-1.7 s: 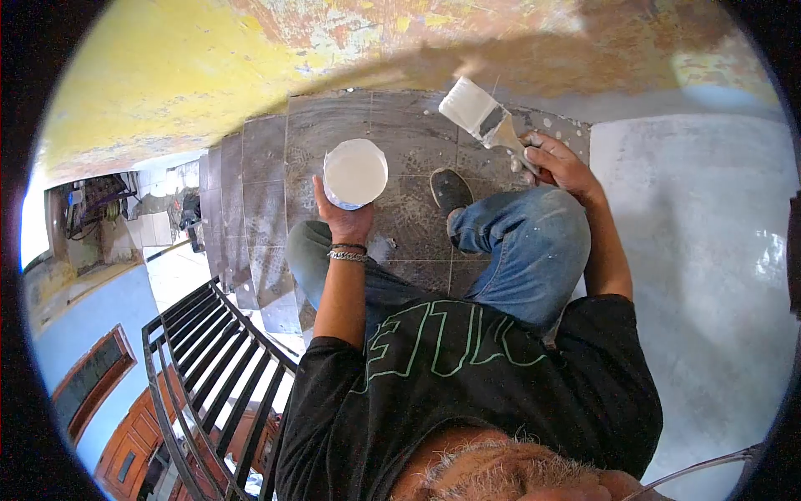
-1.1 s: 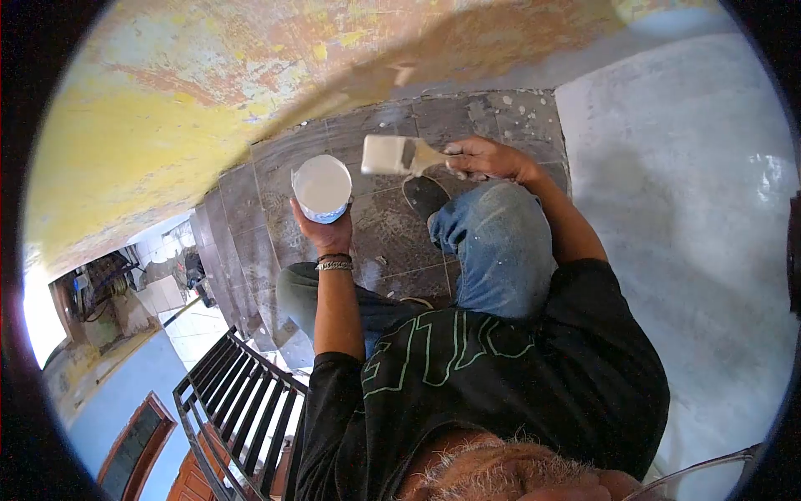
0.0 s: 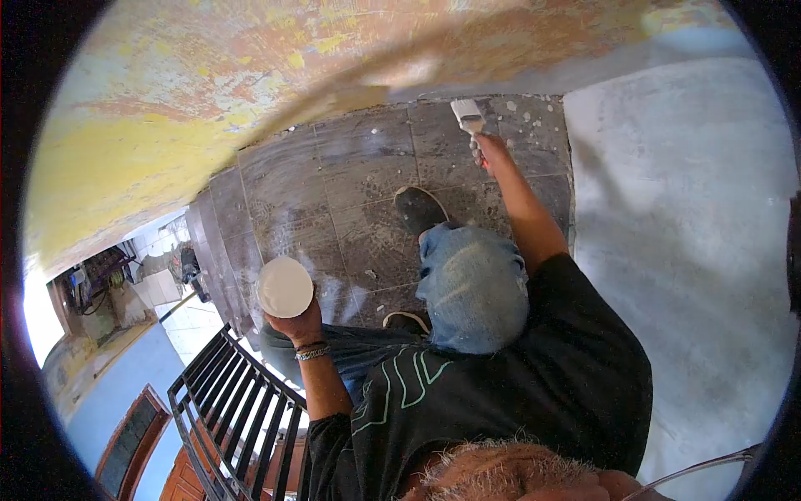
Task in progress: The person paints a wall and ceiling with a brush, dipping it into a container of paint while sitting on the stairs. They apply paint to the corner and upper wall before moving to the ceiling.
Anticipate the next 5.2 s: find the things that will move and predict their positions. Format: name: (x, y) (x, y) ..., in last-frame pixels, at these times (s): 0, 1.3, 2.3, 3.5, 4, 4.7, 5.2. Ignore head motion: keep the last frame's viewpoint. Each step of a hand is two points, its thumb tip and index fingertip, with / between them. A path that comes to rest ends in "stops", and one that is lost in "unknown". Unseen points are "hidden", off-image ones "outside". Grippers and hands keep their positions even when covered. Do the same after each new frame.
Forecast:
white paint cup: (285, 288) (278, 281) (268, 276) (262, 284) (268, 286) (259, 273) (258, 293)
wide paintbrush: (472, 123) (494, 96) (515, 102) (612, 74) (558, 97) (697, 80) (498, 130)
left hand: (306, 285)/(271, 274) (305, 274)/(271, 263) (256, 287)/(264, 252) (246, 291)/(259, 260) (275, 289)/(260, 262) (260, 277)/(253, 250) (239, 302)/(249, 269)
right hand: (473, 132)/(471, 137) (498, 109)/(495, 114) (515, 111)/(513, 119) (618, 94)/(611, 103) (561, 111)/(552, 117) (699, 103)/(683, 103) (508, 131)/(512, 140)

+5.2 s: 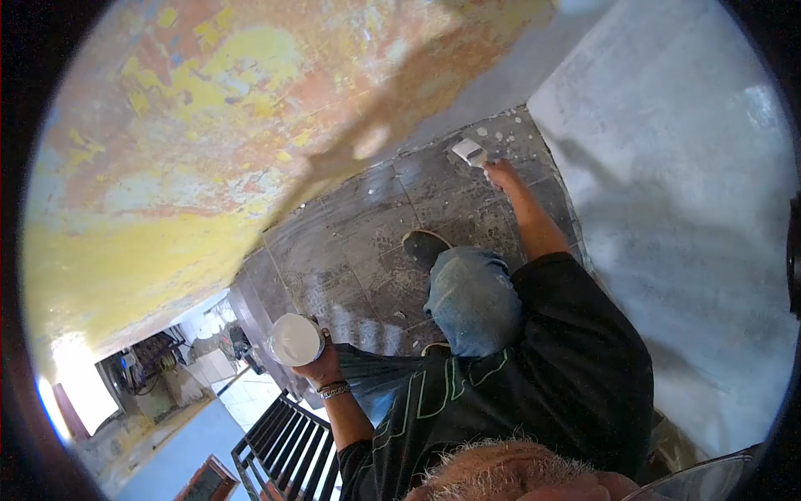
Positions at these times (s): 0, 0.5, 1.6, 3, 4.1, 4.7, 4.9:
white paint cup: (297, 339) (310, 337) (329, 315) (352, 211) (360, 188) (351, 197) (334, 210)
wide paintbrush: (476, 157) (466, 137) (449, 102) (371, 200) (395, 183) (393, 182) (413, 162)
left hand: (282, 348)/(287, 322) (326, 331)/(306, 316) (325, 320)/(314, 302) (315, 222)/(336, 199) (322, 201)/(344, 179) (314, 210)/(333, 187) (300, 229)/(317, 206)
right hand: (483, 155)/(492, 161) (475, 149)/(472, 156) (467, 128)/(462, 135) (418, 196)/(407, 174) (434, 182)/(421, 161) (424, 177)/(437, 185) (438, 169)/(445, 174)

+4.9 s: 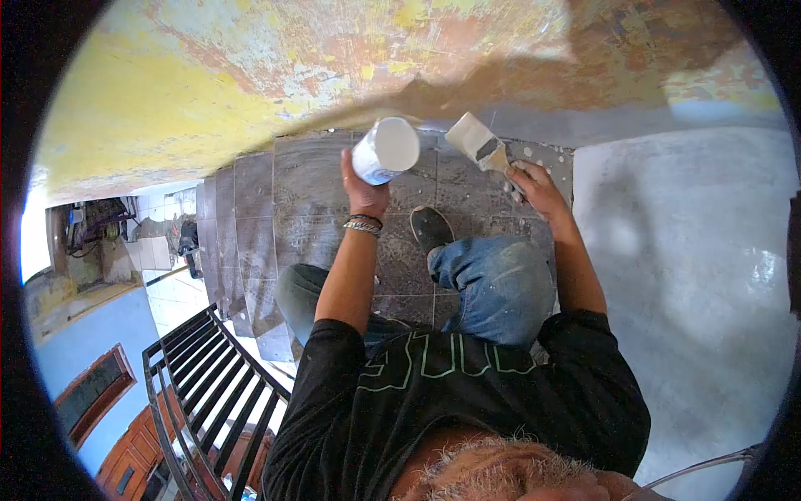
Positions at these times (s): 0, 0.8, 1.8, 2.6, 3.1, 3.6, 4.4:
white paint cup: (386, 150) (305, 233) (260, 374) (245, 359) (240, 340) (252, 315) (242, 317)
wide paintbrush: (487, 149) (475, 129) (476, 128) (554, 117) (533, 134) (606, 120) (595, 140)
left hand: (342, 152)/(369, 138) (278, 238)/(284, 219) (260, 373)/(261, 348) (242, 360)/(246, 331) (239, 340)/(245, 313) (248, 319)/(255, 289) (240, 323)/(243, 292)
right hand: (508, 168)/(507, 175) (487, 154)/(495, 150) (476, 146)/(479, 148) (554, 143)/(553, 150) (525, 151)/(532, 150) (606, 142)/(600, 150) (593, 152)/(590, 166)

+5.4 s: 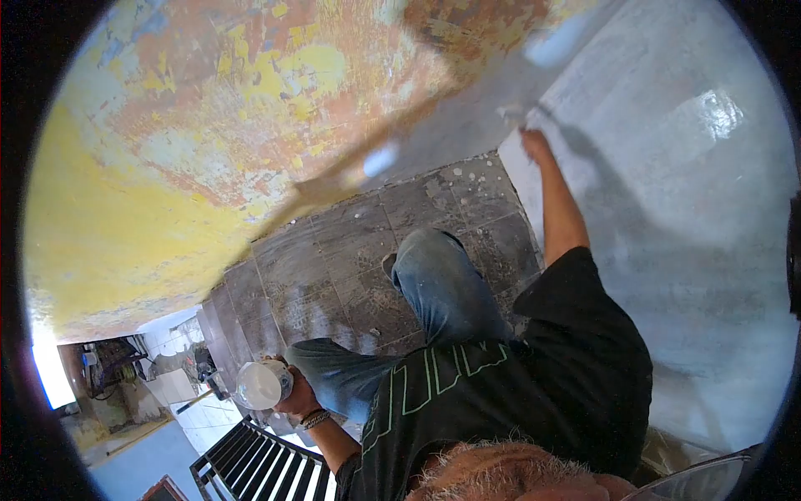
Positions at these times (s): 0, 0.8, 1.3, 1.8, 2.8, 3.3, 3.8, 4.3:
wide paintbrush: (514, 118) (523, 125) (543, 90) (522, 110) (475, 137) (478, 129) (442, 170) (491, 96)
left hand: (265, 388)/(260, 363) (261, 395)/(259, 369) (270, 373)/(258, 356) (258, 377)/(256, 355) (264, 373)/(258, 352) stops
right hand: (515, 127)/(522, 143) (521, 133)/(528, 142) (544, 103)/(539, 113) (531, 118)/(541, 129) (481, 146)/(489, 154) (478, 147)/(478, 157) (449, 175)/(455, 180) (488, 122)/(481, 129)

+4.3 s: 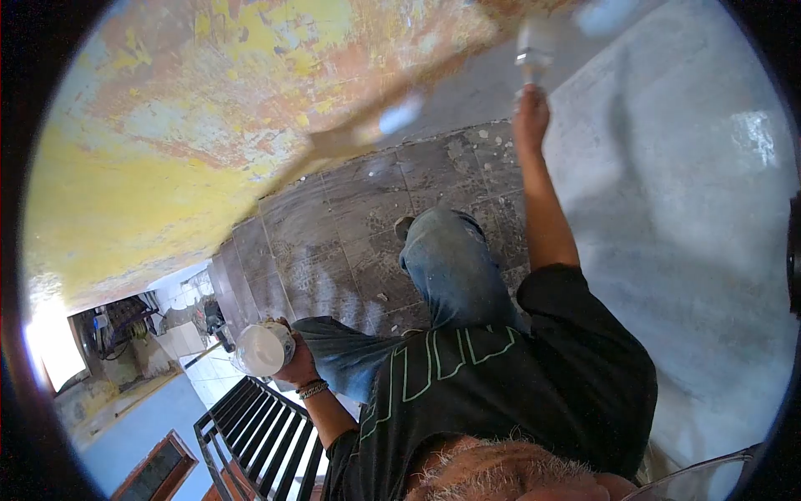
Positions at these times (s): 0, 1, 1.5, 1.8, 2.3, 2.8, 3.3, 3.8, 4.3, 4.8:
white paint cup: (265, 348) (268, 348) (267, 337) (286, 335) (319, 332) (320, 334) (322, 333) (273, 388) (246, 398) (268, 377)
wide paintbrush: (532, 59) (483, 130) (601, 19) (450, 148) (433, 111) (400, 129) (389, 144) (394, 154) (395, 188) (379, 174)
left hand: (262, 351)/(260, 325) (256, 357)/(259, 327) (261, 342)/(263, 314) (281, 339)/(281, 312) (307, 342)/(312, 319) (306, 343)/(313, 318) (319, 336)/(314, 317) (264, 399)/(259, 367) (240, 404)/(233, 376) (260, 390)/(257, 360)
right hand: (526, 87)/(517, 95) (489, 136)/(495, 146) (594, 53)/(581, 63) (461, 151)/(463, 159) (448, 143)/(444, 156) (414, 149)/(413, 161) (400, 152)/(401, 162) (400, 187)/(402, 191) (405, 215)/(411, 219) (385, 188)/(391, 195)

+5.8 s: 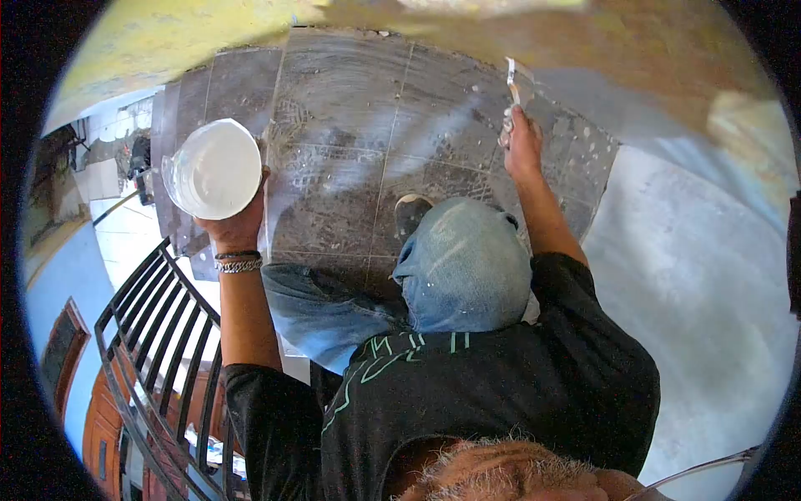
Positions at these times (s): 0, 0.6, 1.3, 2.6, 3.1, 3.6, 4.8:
white paint cup: (215, 170) (242, 252) (316, 222) (280, 223) (275, 237) (251, 269) (231, 314)
wide paintbrush: (513, 85) (526, 98) (396, 281) (367, 285) (385, 220) (523, 118) (470, 79)
left hand: (186, 198)/(211, 150) (261, 259)/(245, 205) (259, 239)/(288, 201) (233, 246)/(256, 211) (232, 265)/(248, 221) (230, 289)/(233, 254) (229, 327)/(216, 295)
right hand: (515, 108)/(508, 116) (525, 118)/(518, 124) (495, 273)/(514, 233) (454, 281)/(450, 258) (446, 219)/(445, 212) (521, 138)/(511, 143) (461, 90)/(452, 98)

